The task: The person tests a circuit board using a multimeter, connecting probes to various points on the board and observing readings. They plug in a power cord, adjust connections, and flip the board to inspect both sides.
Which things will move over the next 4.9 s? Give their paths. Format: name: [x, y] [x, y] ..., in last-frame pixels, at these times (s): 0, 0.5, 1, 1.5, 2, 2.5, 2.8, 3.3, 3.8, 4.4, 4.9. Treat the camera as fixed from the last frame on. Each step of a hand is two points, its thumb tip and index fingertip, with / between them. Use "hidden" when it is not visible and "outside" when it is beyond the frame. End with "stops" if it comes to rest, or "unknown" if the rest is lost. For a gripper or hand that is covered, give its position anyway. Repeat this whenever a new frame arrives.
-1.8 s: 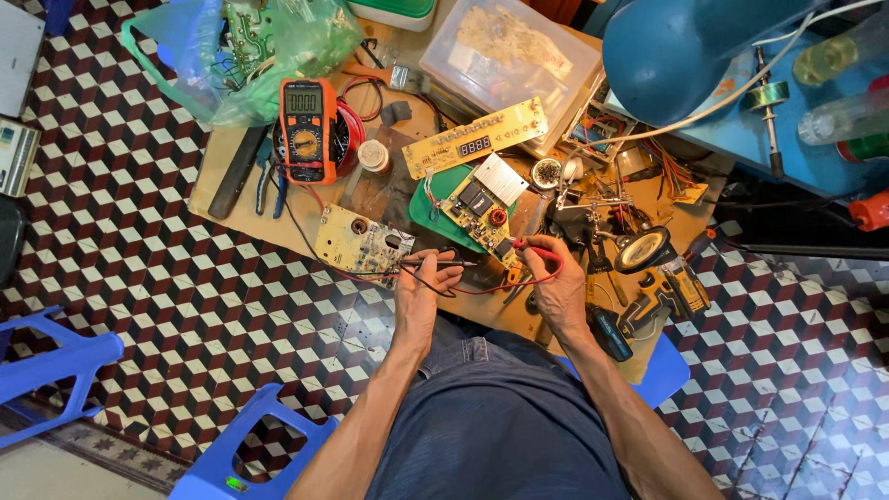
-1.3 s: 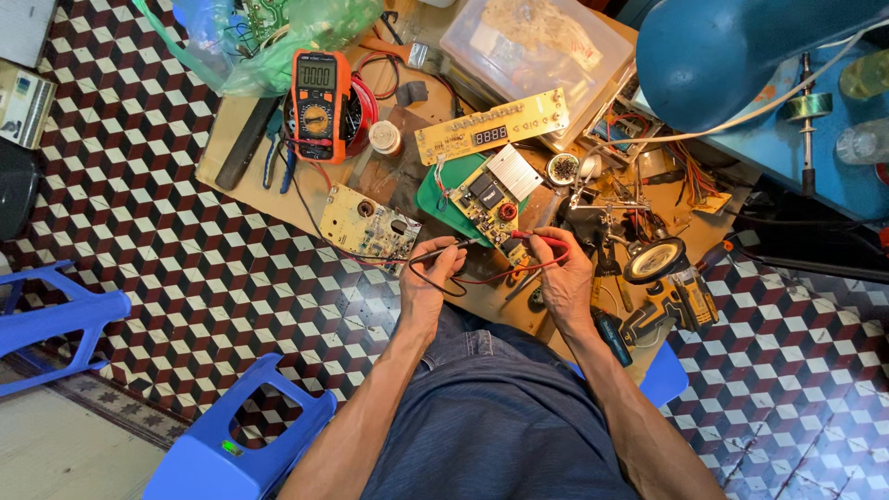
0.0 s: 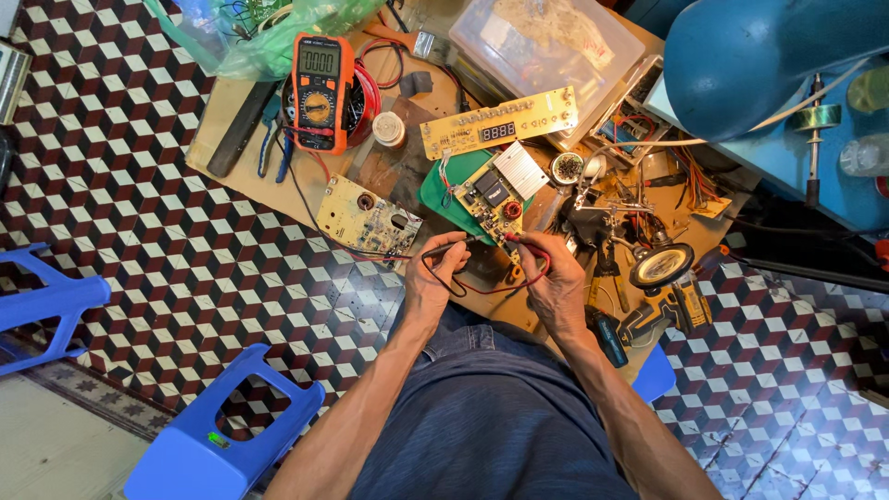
red multimeter probe: [525, 243] [504, 261] [472, 270] [455, 256] [419, 234] [456, 231] [462, 245] [462, 246] [465, 245] [464, 245] [475, 250]
black multimeter probe: [447, 247] [454, 248] [466, 258] [476, 284] [543, 265] [549, 248] [550, 243] [548, 241] [548, 242] [546, 242] [538, 233]
left hand: [460, 244]/[463, 236] [464, 252]/[463, 242] [471, 266]/[475, 243] [479, 296]/[479, 270] [435, 264]/[452, 241] [432, 225]/[439, 225] [463, 246]/[452, 245] [465, 245]/[463, 239] [469, 245]/[467, 238] [467, 245]/[466, 237] [471, 253]/[468, 247]
right hand: [520, 250]/[521, 236] [498, 273]/[500, 255] [477, 287]/[470, 273] [484, 294]/[474, 258] [530, 263]/[538, 246] [549, 251]/[546, 242] [545, 242]/[543, 235] [544, 241]/[543, 234] [543, 240]/[542, 235] [540, 240]/[539, 235] [539, 235]/[538, 229]

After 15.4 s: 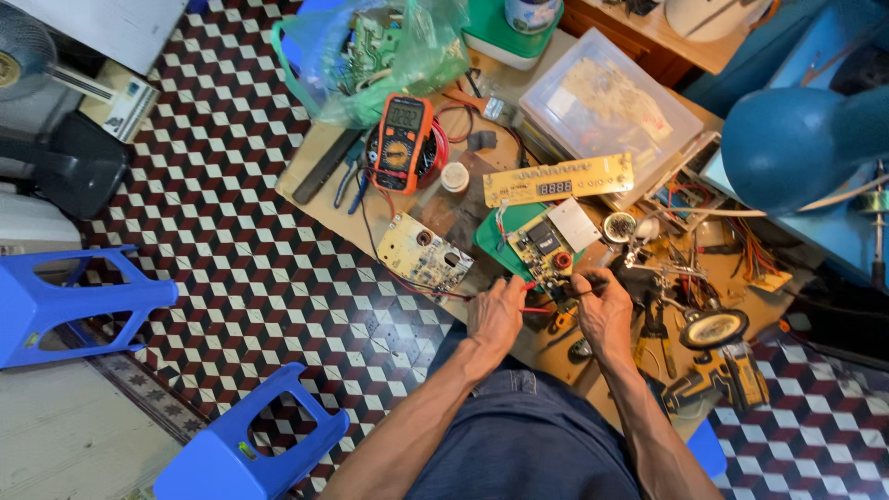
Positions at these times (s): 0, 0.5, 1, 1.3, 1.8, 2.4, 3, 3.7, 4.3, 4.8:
left hand: [523, 291]/[517, 288] [526, 290]/[521, 286] [526, 290]/[521, 285] [526, 290]/[522, 283] [525, 294]/[521, 289] [526, 293]/[519, 291] [527, 292]/[521, 287] [527, 291]/[523, 285] [531, 278]/[525, 275] [536, 280]/[531, 276]

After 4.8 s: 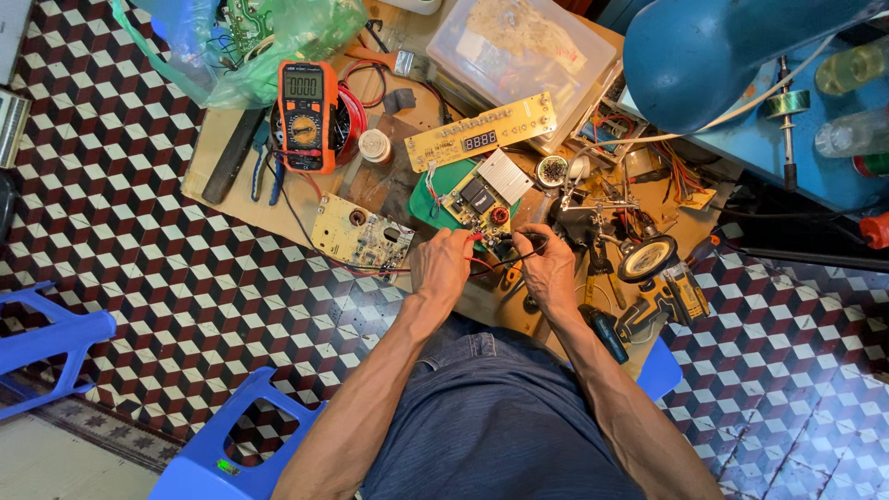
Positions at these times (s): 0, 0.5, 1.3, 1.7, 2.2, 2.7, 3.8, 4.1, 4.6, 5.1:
left hand: [471, 243]/[466, 240] [472, 242]/[465, 241] [472, 246]/[468, 247] [475, 247]/[470, 245] [477, 259]/[476, 244] [478, 266]/[478, 252] stops

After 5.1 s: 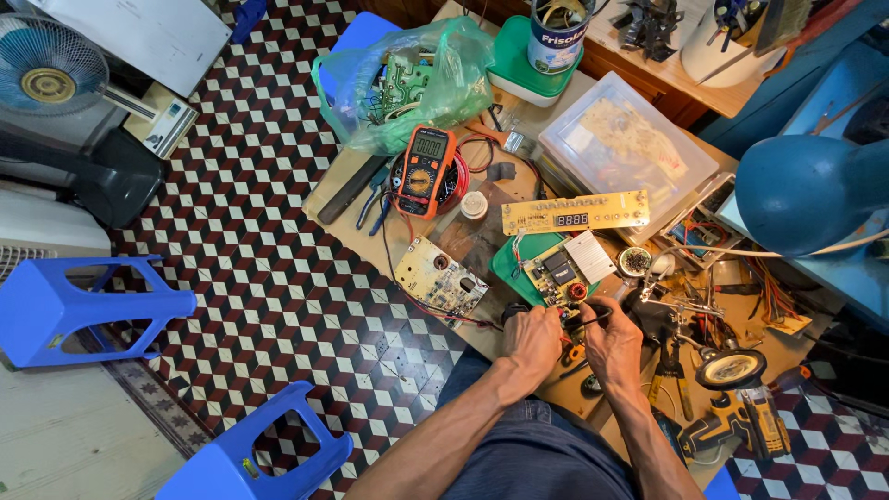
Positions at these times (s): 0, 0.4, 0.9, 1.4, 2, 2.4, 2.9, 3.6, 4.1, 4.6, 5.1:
red multimeter probe: [560, 312] [565, 312] [570, 309] [574, 307] [577, 308] hidden hidden [478, 335] [462, 283] [446, 228] [446, 228]
black multimeter probe: [592, 310] [600, 307] [602, 306] [604, 306] [600, 308] [594, 314] [594, 320] [462, 301] [455, 214] hidden hidden
left hand: [554, 328]/[551, 323] [551, 326]/[551, 320] [556, 323]/[558, 315] [558, 324]/[558, 318] [557, 320]/[558, 320] [553, 328]/[552, 331] [554, 325]/[554, 326] [473, 328]/[481, 314] [437, 234]/[441, 217] [482, 243]/[484, 239] [505, 253]/[498, 251]
right hand: [584, 307]/[590, 301] [594, 303]/[598, 298] [595, 302]/[599, 298] [596, 302]/[600, 298] [593, 303]/[597, 298] [589, 309]/[594, 305] [587, 312]/[593, 307] [507, 382]/[489, 350] [550, 359]/[535, 382] [583, 404]/[560, 403] [612, 433]/[605, 422]

